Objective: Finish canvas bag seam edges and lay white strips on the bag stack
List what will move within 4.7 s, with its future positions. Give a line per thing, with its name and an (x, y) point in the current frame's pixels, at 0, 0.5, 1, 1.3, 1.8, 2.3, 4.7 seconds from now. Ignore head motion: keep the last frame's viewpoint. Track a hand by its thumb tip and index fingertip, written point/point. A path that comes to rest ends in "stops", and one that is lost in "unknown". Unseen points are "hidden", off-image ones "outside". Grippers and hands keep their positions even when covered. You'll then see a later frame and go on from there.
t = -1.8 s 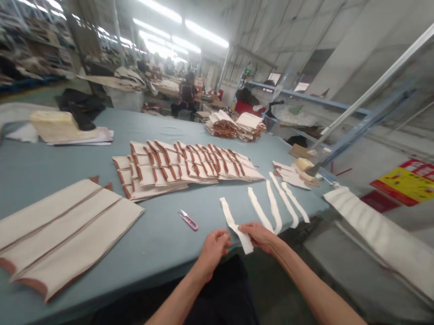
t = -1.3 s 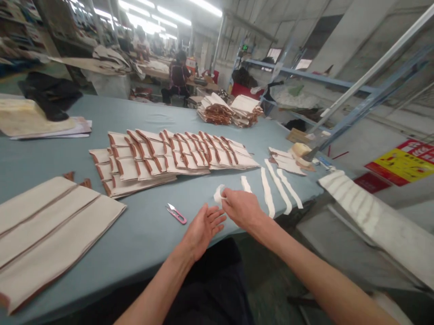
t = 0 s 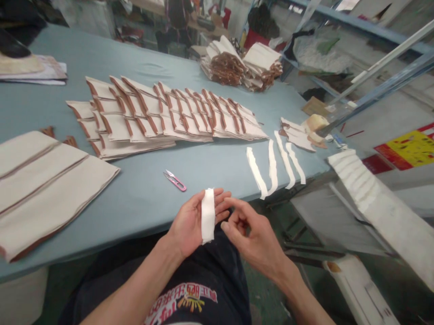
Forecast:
bundle of white strips: (208, 215) (204, 211) (203, 219) (198, 224) (201, 229) (197, 224) (196, 246)
left hand: (207, 193)/(222, 191) (200, 190)/(217, 190) (201, 191)/(218, 192) (197, 191)/(214, 196) (200, 205)/(208, 214) (204, 219)/(208, 220) (208, 217)/(193, 235)
right hand: (226, 223)/(221, 203) (202, 231)/(208, 232) (210, 225)/(204, 231) (208, 228)/(200, 235) (214, 218)/(208, 222) (207, 215)/(206, 224) (347, 197)/(307, 215)

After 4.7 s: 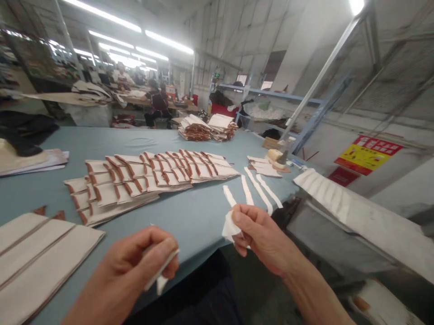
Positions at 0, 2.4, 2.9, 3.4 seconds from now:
bundle of white strips: (163, 271) hidden hidden (135, 200)
single white strip: (231, 227) (207, 152) (186, 134) (188, 162)
right hand: (229, 213)/(236, 231) (210, 129)/(209, 134) (198, 134)/(195, 136) (200, 180)/(201, 182)

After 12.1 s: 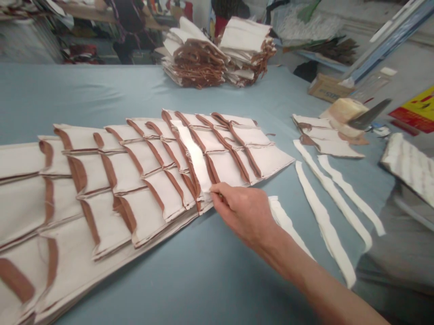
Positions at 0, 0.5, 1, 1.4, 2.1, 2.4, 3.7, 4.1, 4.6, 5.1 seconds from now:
bundle of white strips: hidden hidden outside (216, 258) (214, 262) (215, 267) (215, 259) (215, 259) (232, 320) hidden
single white strip: hidden (211, 160) (206, 152) (202, 141) (179, 93) (173, 79) (213, 120) (213, 139) (217, 145) (217, 145)
right hand: (217, 193)/(214, 198) (227, 163)/(231, 170) (229, 150)/(229, 157) (226, 133)/(223, 141) (175, 1)/(177, 14) outside (243, 121)/(240, 128) (238, 167)/(236, 169) (265, 202)/(252, 190) unknown

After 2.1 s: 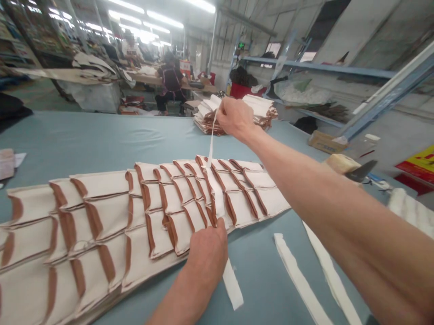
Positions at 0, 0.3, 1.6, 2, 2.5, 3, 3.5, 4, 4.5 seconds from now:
bundle of white strips: (231, 283) (231, 287) (231, 281) (232, 280) (251, 304) hidden hidden hidden hidden
single white strip: (212, 144) (208, 135) (235, 166) (232, 179) (235, 183) stops
left hand: (220, 234)/(219, 223) (220, 235)/(220, 221) (225, 231)/(221, 226) (228, 230)/(227, 217) (254, 259)/(240, 238) unknown
right hand: (224, 112)/(222, 113) (215, 101)/(214, 102) (257, 173)/(254, 176) (252, 204)/(249, 204) (272, 232)/(263, 223) unknown

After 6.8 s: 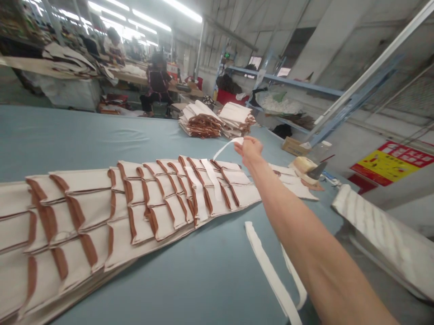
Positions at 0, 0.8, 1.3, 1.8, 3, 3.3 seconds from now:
single white strip: (227, 144) (234, 191) stops
right hand: (243, 136)/(243, 136) (247, 197)/(245, 197) unknown

